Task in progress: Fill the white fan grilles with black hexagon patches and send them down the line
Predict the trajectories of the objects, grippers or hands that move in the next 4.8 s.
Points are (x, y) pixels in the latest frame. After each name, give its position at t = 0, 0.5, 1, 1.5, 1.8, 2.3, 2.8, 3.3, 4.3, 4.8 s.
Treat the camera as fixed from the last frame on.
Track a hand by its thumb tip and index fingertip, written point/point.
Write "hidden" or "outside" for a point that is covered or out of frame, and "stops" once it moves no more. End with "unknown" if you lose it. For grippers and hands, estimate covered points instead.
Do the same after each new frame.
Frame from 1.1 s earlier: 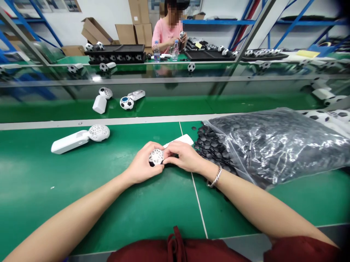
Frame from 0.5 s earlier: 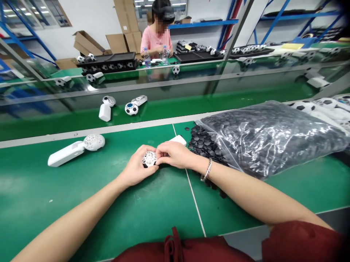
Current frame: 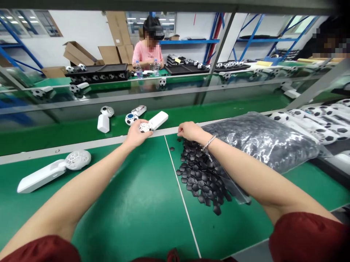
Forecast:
white soccer-ball handheld fan: (153, 123) (161, 122) stops
white soccer-ball handheld fan: (56, 170) (56, 170) (94, 176) (143, 174) (143, 178) (142, 178) (136, 181) (134, 177) (134, 176) (140, 173)
black hexagon patch: hidden hidden (162, 160) (161, 169) (155, 179) (155, 176) (153, 179) (148, 180) hidden hidden
black hexagon patch: hidden hidden hidden hidden hidden hidden (171, 147) (165, 170) (157, 180) hidden
left hand: (151, 133)/(148, 124) (115, 138)/(103, 117) (111, 173)/(109, 154) (154, 179)/(147, 151) (157, 183)/(151, 154) (155, 178)/(153, 157) (148, 180)/(153, 159) (146, 183)/(155, 158) (158, 182)/(157, 164) (160, 190)/(156, 164)
right hand: (178, 135)/(178, 134) (178, 143)/(179, 142) (165, 161)/(159, 160) (163, 168)/(162, 169) (158, 179)/(157, 180) (156, 177)/(160, 169) (172, 149)/(172, 147) (166, 171)/(165, 171) (159, 176)/(163, 174) (178, 153)/(180, 154)

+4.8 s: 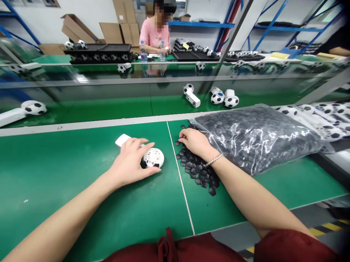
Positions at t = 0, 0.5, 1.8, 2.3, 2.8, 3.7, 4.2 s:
white soccer-ball handheld fan: (142, 151) (149, 150) (149, 150) (150, 148) (150, 148) (148, 146) (154, 147)
black hexagon patch: (178, 142) (162, 158) (159, 164) (158, 165) (157, 165) (151, 162) hidden
black hexagon patch: hidden hidden hidden hidden hidden (176, 129) (152, 158)
left hand: (160, 170)/(157, 146) (152, 171)/(162, 152) (156, 171)/(162, 154) (158, 168)/(161, 154) (154, 169)/(161, 154) (155, 166)/(149, 147) (144, 166)/(152, 146)
right hand: (179, 139)/(181, 140) (165, 158)/(162, 159) (162, 165)/(161, 165) (159, 165)/(162, 163) (177, 127)/(180, 129) (177, 132)/(174, 130) (158, 157)/(154, 161)

